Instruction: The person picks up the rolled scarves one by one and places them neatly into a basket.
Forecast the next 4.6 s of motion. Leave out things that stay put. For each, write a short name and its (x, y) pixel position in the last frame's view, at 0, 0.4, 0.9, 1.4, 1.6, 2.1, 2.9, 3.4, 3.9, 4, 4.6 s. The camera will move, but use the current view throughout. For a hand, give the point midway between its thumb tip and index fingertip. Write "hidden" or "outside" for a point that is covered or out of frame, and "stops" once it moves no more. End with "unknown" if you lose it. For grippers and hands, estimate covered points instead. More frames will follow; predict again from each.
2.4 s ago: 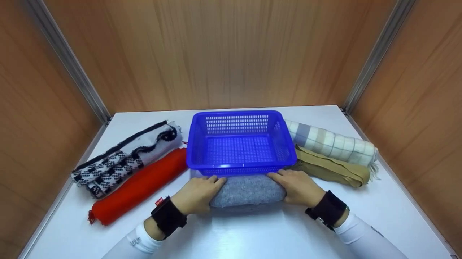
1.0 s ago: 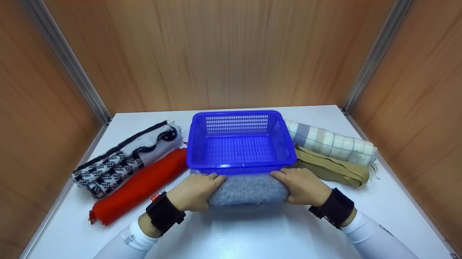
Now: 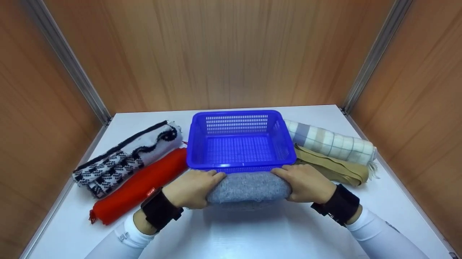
gray rolled scarf: (248, 189) (249, 186) (249, 184) (249, 181) (249, 179) (249, 174) (248, 168) (248, 163) (248, 158) (248, 157) (247, 153)
left hand: (215, 192) (215, 191) (216, 187) (213, 183) (214, 181) (213, 177) (212, 170) (213, 165) (213, 161) (213, 159) (215, 154)
right hand: (275, 185) (275, 183) (277, 180) (277, 176) (277, 175) (276, 170) (275, 167) (276, 160) (273, 158) (273, 157) (274, 152)

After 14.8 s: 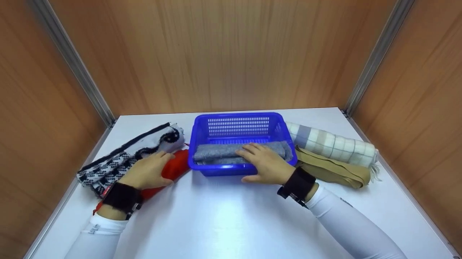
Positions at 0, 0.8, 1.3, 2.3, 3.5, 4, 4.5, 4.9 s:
left hand: (170, 170) (154, 179) (142, 188) (133, 193) unknown

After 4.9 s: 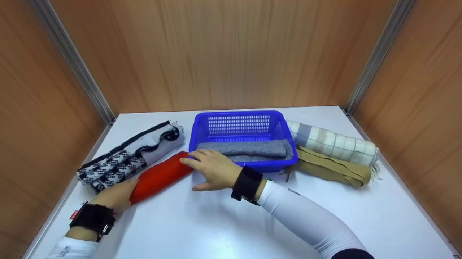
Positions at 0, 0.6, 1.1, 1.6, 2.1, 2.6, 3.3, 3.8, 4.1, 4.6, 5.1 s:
red rolled scarf: (144, 186) (146, 188) (147, 188) (147, 191) (147, 193) (148, 194) (149, 194) (149, 196) (151, 197) (152, 195) (153, 193)
left hand: (130, 191) (130, 192) (130, 194) (128, 196) (128, 198) (128, 199) (128, 200) (122, 200) (123, 200) (125, 198) (129, 193)
right hand: (183, 176) (173, 177) (166, 181) (161, 187) (161, 192) (167, 191) (170, 190) (173, 193) (176, 195) (179, 196) (180, 196)

